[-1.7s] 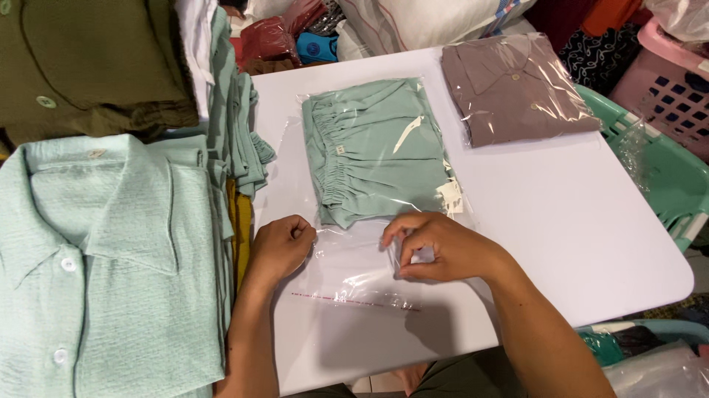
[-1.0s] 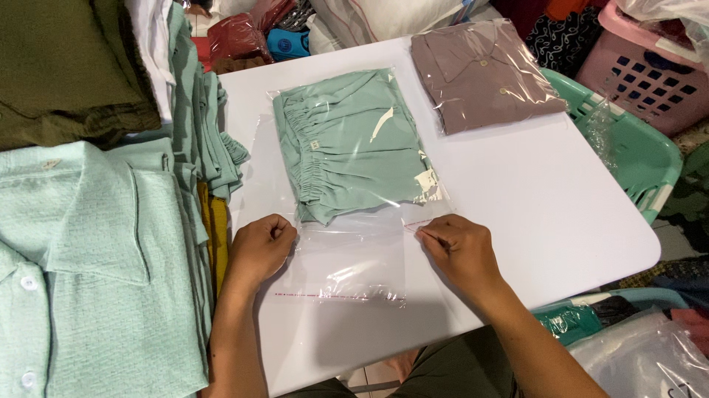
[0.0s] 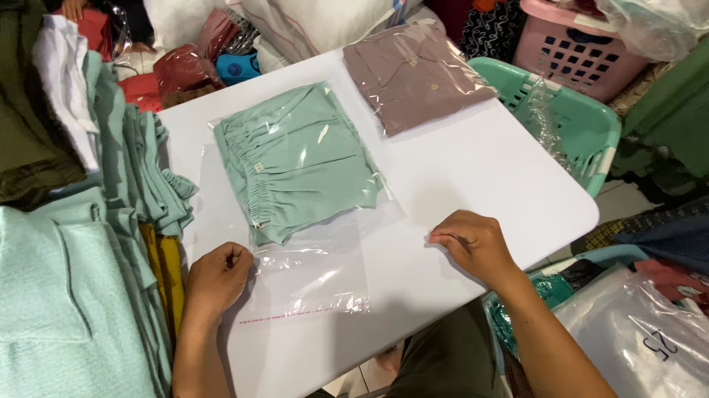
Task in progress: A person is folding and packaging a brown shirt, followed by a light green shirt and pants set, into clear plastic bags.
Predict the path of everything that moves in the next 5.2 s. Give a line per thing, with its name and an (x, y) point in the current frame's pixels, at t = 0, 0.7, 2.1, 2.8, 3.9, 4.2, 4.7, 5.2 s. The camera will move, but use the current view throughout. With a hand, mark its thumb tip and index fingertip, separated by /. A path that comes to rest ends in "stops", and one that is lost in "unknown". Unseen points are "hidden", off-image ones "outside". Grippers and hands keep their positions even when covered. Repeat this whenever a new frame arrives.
mint green shirt and pants set in clear plastic bag: (299, 164) (287, 165) (299, 164) (297, 162) (287, 163) (286, 168) (284, 170) (291, 177)
left hand: (244, 256)/(249, 266) (225, 255)/(240, 260) (263, 256)/(267, 256) (263, 260)/(265, 262) (195, 228)/(211, 230) (192, 225)/(206, 226) (195, 222)/(208, 227) (217, 237)/(229, 244)
right hand: (431, 234)/(434, 241) (495, 304)/(484, 296) (396, 195)/(395, 195) (389, 199)/(397, 204) (389, 155)/(388, 160) (380, 149)/(378, 155) (380, 148)/(378, 151) (381, 180)/(379, 183)

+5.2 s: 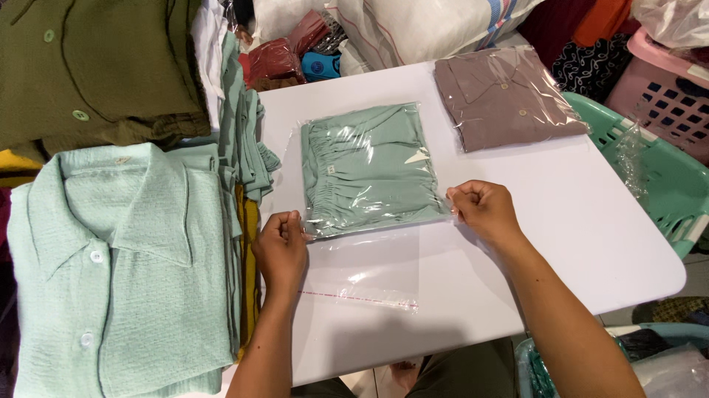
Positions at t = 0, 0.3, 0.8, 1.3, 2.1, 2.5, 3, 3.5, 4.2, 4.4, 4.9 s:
mint green shirt and pants set in clear plastic bag: (369, 172) (367, 174) (365, 174) (365, 175) (359, 175) (357, 174) (359, 175) (405, 128) (381, 228) (378, 239) (378, 241)
left hand: (293, 212)/(301, 221) (295, 222)/(300, 229) (305, 226)/(308, 240) (306, 230)/(314, 225) (326, 225)/(318, 213) (325, 225)/(317, 212) (275, 209)/(275, 201) (300, 203)/(292, 181) (313, 194)/(305, 203) (324, 196)/(309, 198) (333, 181)/(331, 162)
right hand: (453, 193)/(450, 195) (452, 204)/(449, 206) (444, 205)/(444, 203) (430, 201)/(435, 194) (331, 164)/(336, 133) (332, 165)/(337, 131) (343, 229)/(343, 208) (503, 80)/(501, 112) (438, 174)/(442, 194) (435, 193)/(454, 219) (389, 190)/(380, 154)

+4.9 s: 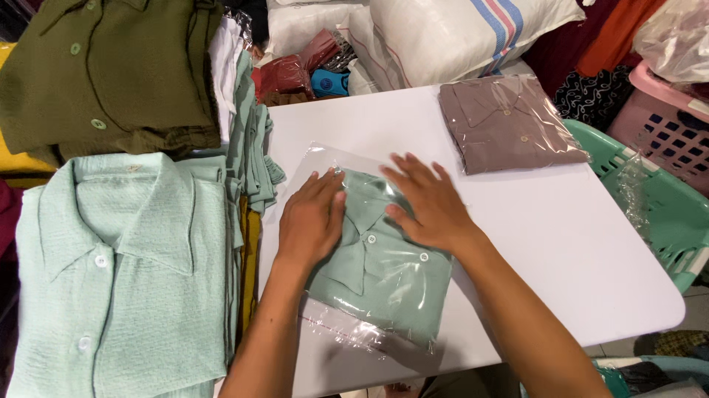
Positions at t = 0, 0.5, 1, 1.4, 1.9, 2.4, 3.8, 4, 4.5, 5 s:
mint green shirt and pants set in clear plastic bag: (381, 256) (379, 253) (375, 254) (382, 252) (394, 254) (394, 254) (392, 227) (392, 226) (400, 222) (402, 230)
left hand: (339, 195)/(339, 177) (327, 202)/(326, 190) (328, 177)/(323, 174) (350, 164)/(348, 163) (343, 165)/(334, 146) (321, 227)/(290, 228) (310, 199)/(319, 222) (318, 204)/(320, 221) (322, 201)/(325, 212) (335, 213)/(331, 233)
right hand: (394, 207)/(386, 171) (384, 209)/(368, 191) (381, 212)/(379, 180) (404, 192)/(403, 180) (412, 190)/(420, 190) (421, 188)/(429, 205) (449, 172)/(447, 195) (448, 174)/(444, 196) (457, 174)/(457, 192) (456, 201)/(468, 211)

